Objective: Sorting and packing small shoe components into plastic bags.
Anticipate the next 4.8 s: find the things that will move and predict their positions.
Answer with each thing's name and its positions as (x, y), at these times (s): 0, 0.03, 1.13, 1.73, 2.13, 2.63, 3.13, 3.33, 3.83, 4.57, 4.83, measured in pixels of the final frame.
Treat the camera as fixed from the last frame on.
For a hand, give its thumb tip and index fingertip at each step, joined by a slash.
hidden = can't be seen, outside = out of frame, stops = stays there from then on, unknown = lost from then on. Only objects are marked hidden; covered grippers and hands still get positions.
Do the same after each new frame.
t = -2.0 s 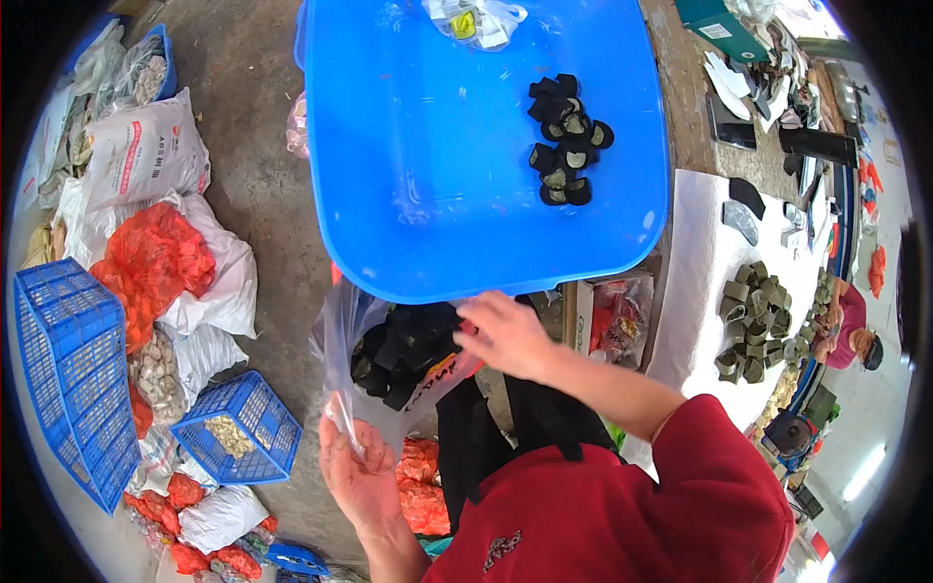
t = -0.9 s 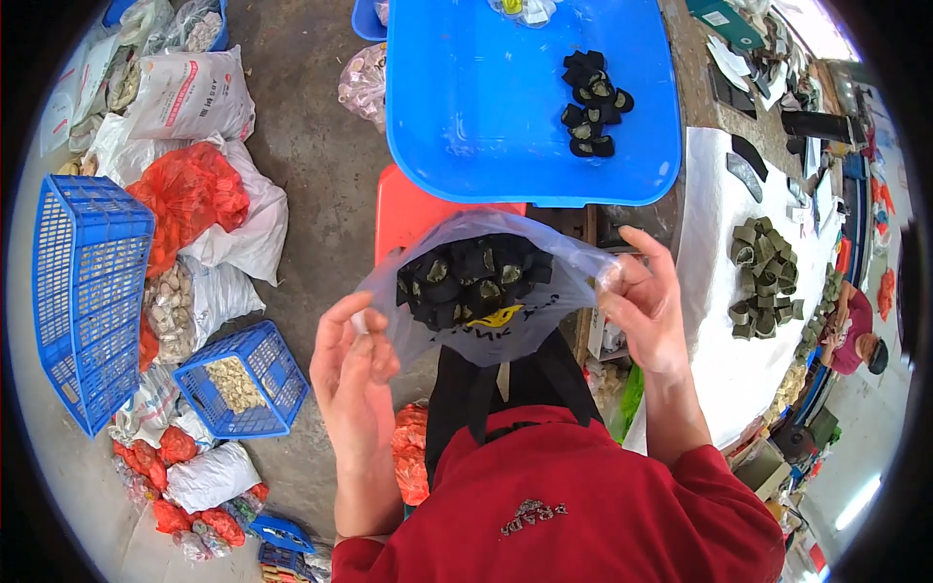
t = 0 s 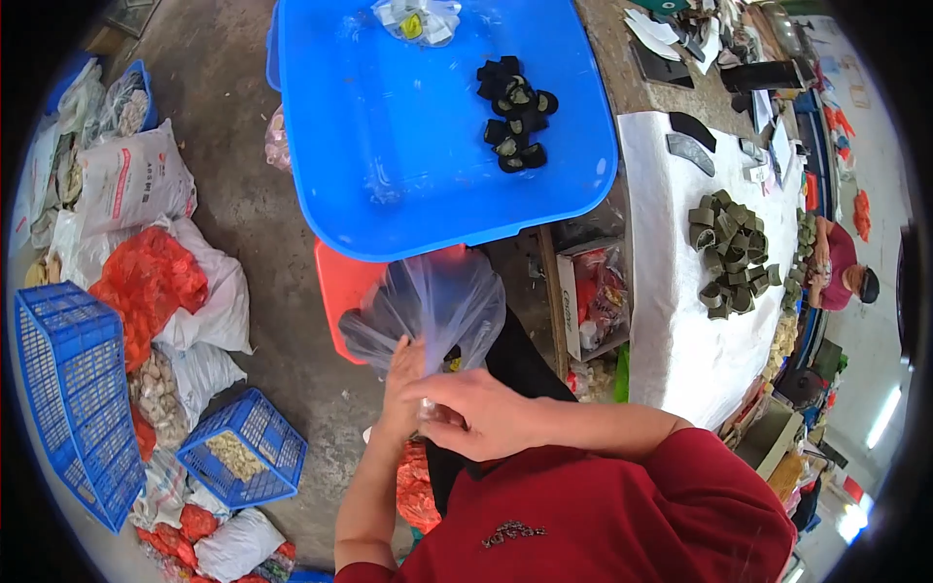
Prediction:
large clear bag of black shoe parts: (430, 309) (433, 307) (434, 290) (444, 289) (441, 289) (418, 313) (429, 296) (431, 296) (446, 291) stops
left hand: (434, 369)/(421, 335) (432, 365)/(422, 335) (413, 326)/(428, 332) (409, 340)/(411, 335) (407, 338)/(405, 332) (373, 390)/(369, 390) (415, 337)/(416, 326) (414, 333)/(413, 329) (420, 325)/(413, 305) (409, 326)/(409, 319) (405, 324)/(406, 316)
right hand: (422, 422)/(395, 385) (427, 412)/(396, 374) (427, 320)/(426, 299) (407, 313)/(410, 314) (387, 298)/(381, 314) (424, 275)/(434, 287) (410, 337)/(401, 330) (403, 325)/(402, 326) (376, 317)/(368, 273) (419, 327)/(425, 324) (416, 322)/(423, 321)

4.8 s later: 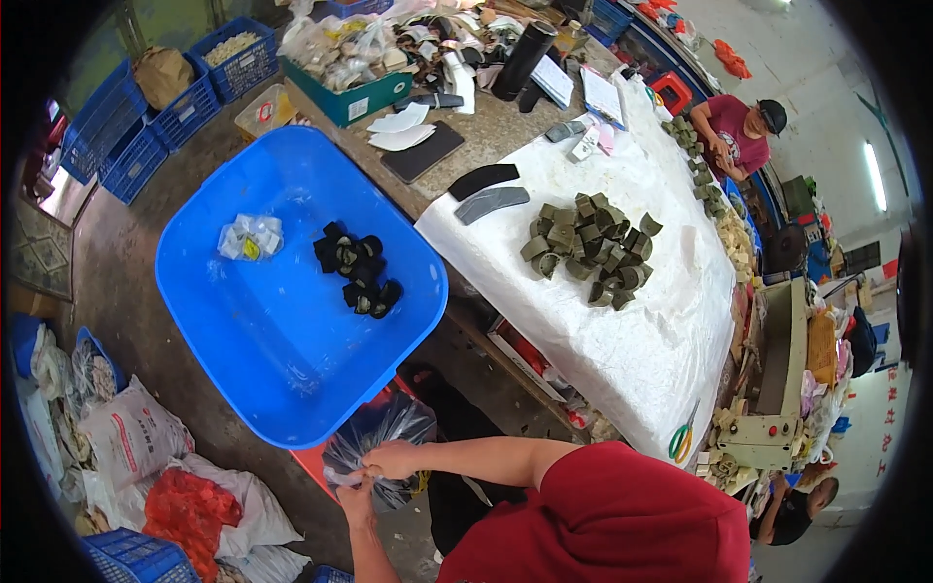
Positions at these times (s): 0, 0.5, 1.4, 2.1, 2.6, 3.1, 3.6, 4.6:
large clear bag of black shoe parts: (379, 442) (386, 437) (378, 440) (380, 448) (389, 440) (387, 440) (369, 464) (297, 543)
left hand: (370, 476)/(367, 470) (368, 480)/(362, 474) (360, 475)/(352, 468) (371, 494)/(368, 488) (371, 486)/(363, 471) (377, 476)/(365, 465) (387, 480)/(377, 470) (368, 557)/(359, 558)
right hand: (370, 473)/(378, 469) (378, 469)/(369, 465) (360, 470)/(349, 467) (364, 461)/(362, 459) (371, 453)/(362, 448) (482, 382)/(475, 379) (496, 351)/(492, 347) (256, 233)/(259, 203)

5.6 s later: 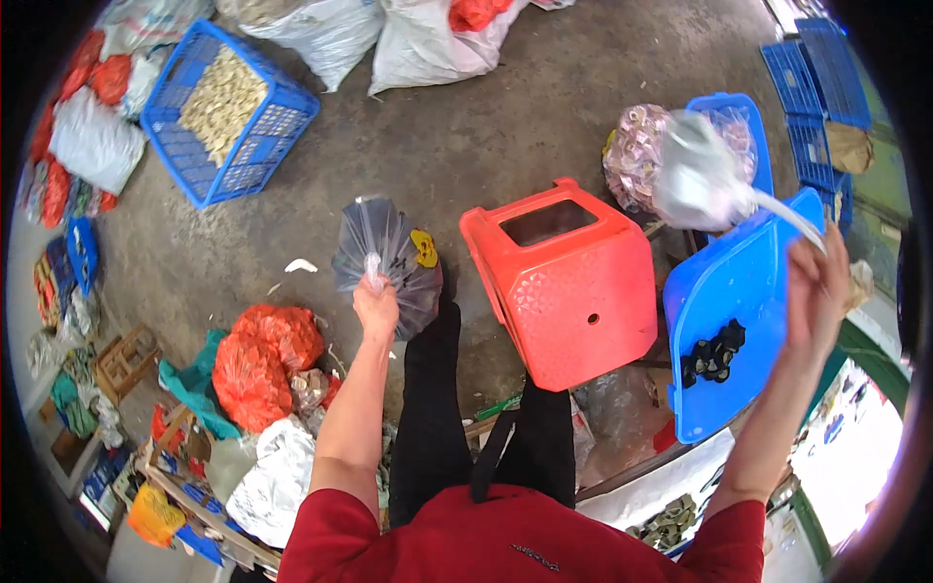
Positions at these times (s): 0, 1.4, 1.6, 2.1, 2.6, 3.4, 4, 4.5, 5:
large clear bag of black shoe parts: (386, 262) (577, 155) stops
thin clear plastic bag: hidden hidden hidden (560, 449) (564, 441) (565, 454) (576, 496) (653, 492) (703, 434)
left hand: (389, 286)/(387, 279) (474, 211)/(478, 192) (407, 285)/(410, 269) (398, 403)/(406, 392) (401, 402)/(409, 390) (545, 446)/(570, 417) (581, 476)/(584, 468) (651, 459)/(649, 460) (660, 438)/(656, 432)
right hand: (835, 244)/(829, 222) (527, 453)/(525, 450) (523, 447)/(519, 445) (543, 441)/(545, 449) (557, 415)/(556, 414) (537, 476)/(546, 474) (542, 518)/(549, 512) (626, 500)/(636, 494) (673, 437)/(687, 410)

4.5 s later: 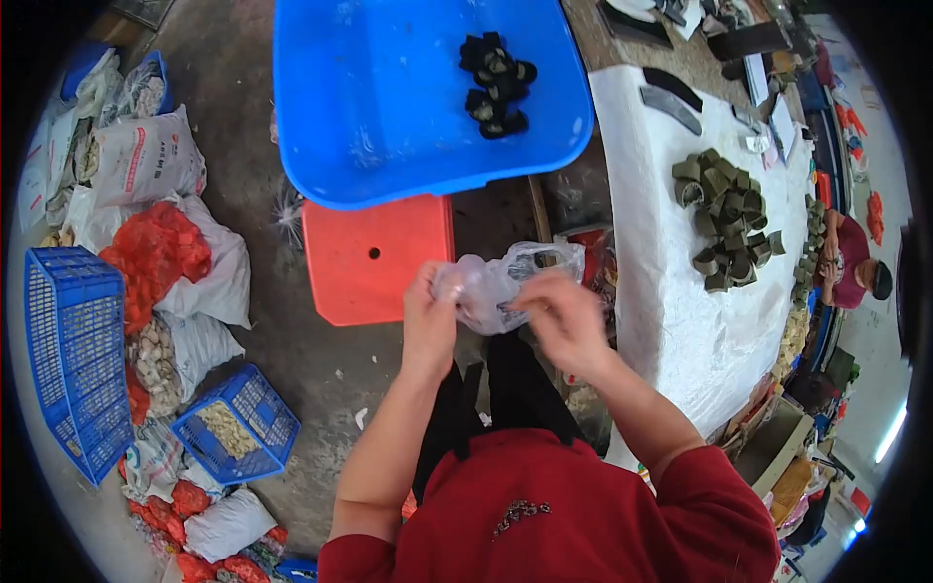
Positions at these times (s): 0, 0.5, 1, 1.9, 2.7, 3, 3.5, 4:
thin clear plastic bag: (503, 284) (436, 194) (378, 69) (404, 70) stops
black heel pieces: hidden hidden (483, 116) (404, 92) (398, 101) hidden hidden hidden
black heel pieces: hidden hidden hidden (491, 69) (491, 69) (492, 96) (506, 90) hidden
left hand: (452, 275)/(459, 274) (382, 283)/(392, 276) (367, 134)/(382, 133) (374, 118)/(378, 118) (353, 115)/(359, 117) stops
right hand: (527, 310)/(525, 295) (446, 230)/(439, 191) (512, 119)/(483, 101) (416, 81)/(399, 82) (428, 117)/(422, 100) (505, 114)/(495, 98) (499, 111)/(497, 100) (484, 123)/(469, 100)

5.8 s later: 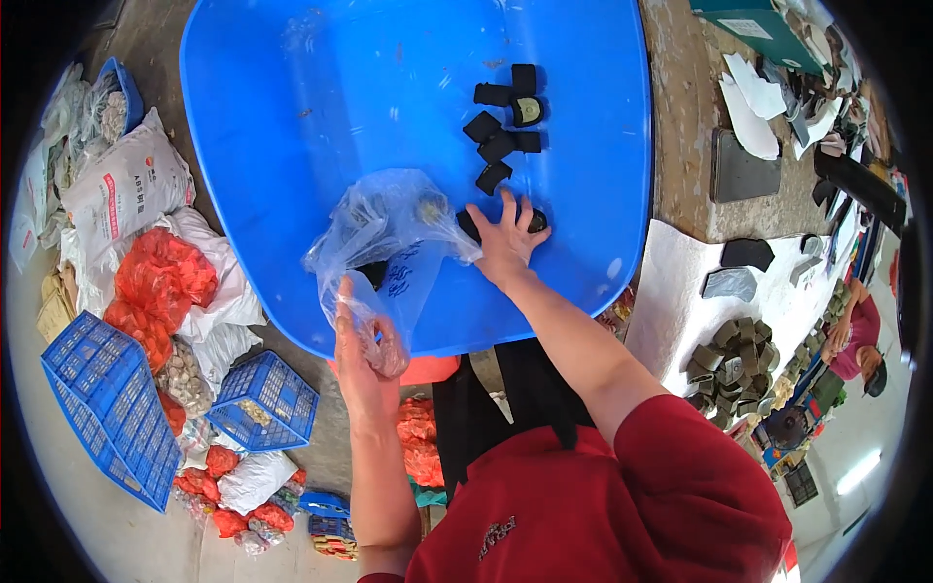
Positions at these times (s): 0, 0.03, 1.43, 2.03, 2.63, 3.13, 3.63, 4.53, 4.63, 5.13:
thin clear plastic bag: (386, 248) (387, 247) (388, 249) (389, 245) (380, 248) (387, 241) (380, 246) (408, 260) (410, 269) (451, 281)
black heel pieces: (528, 125) (528, 125) (528, 125) (526, 125) (456, 210) hidden hidden hidden hidden hidden
black heel pieces: (509, 87) (509, 87) (509, 87) (509, 87) (509, 87) (496, 91) (373, 264) hidden hidden hidden
left hand: (338, 316)/(345, 281) (338, 316)/(345, 281) (346, 317)/(353, 285) (345, 318)/(349, 283) (354, 314)/(358, 281) (352, 317)/(355, 285) (342, 325)/(340, 288) (351, 370)/(348, 332) (335, 373)/(331, 336) (393, 400)/(376, 360)
right hand: (479, 249)/(480, 210) (479, 250)/(480, 211) (481, 189)/(459, 162) (485, 162)/(506, 111) (442, 247)/(438, 200) (507, 107)/(486, 85) (396, 270)/(381, 217) (459, 232)/(445, 197) (477, 233)/(470, 206) (417, 375)/(416, 346)

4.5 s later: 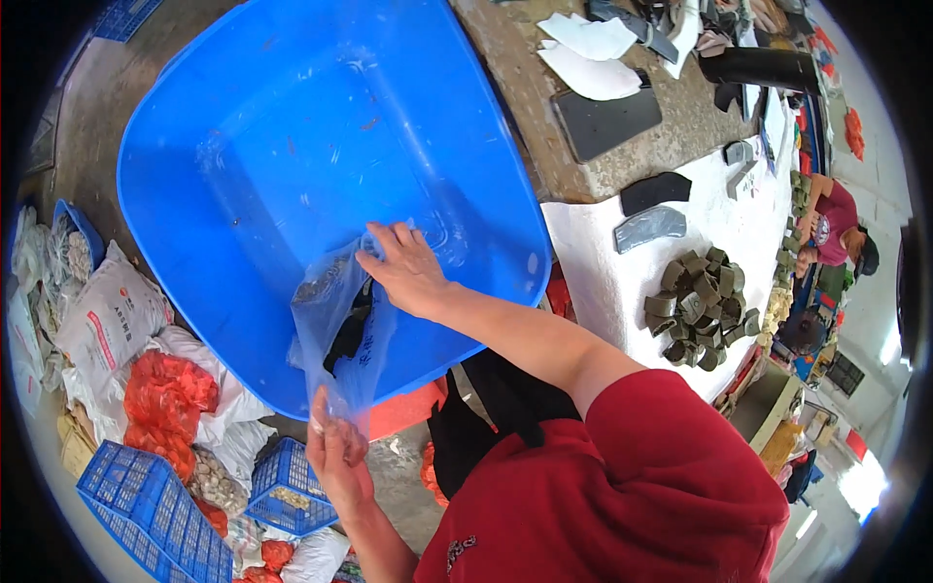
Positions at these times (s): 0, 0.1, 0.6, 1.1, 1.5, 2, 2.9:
thin clear plastic bag: (347, 318) (351, 324) (377, 324) (389, 289) (411, 273) (398, 269) (378, 281)
left hand: (326, 421)/(317, 391) (315, 428)/(305, 399) (363, 436)/(338, 407) (332, 324)/(345, 312) (363, 306)/(374, 302) (372, 325)/(376, 325) (360, 350)/(365, 358)
right hand: (387, 278)/(364, 253) (401, 274)/(386, 253) (377, 410)/(367, 386) (374, 371)/(370, 356) (342, 338)/(336, 293) (366, 291)/(368, 297) (406, 220)/(404, 226)

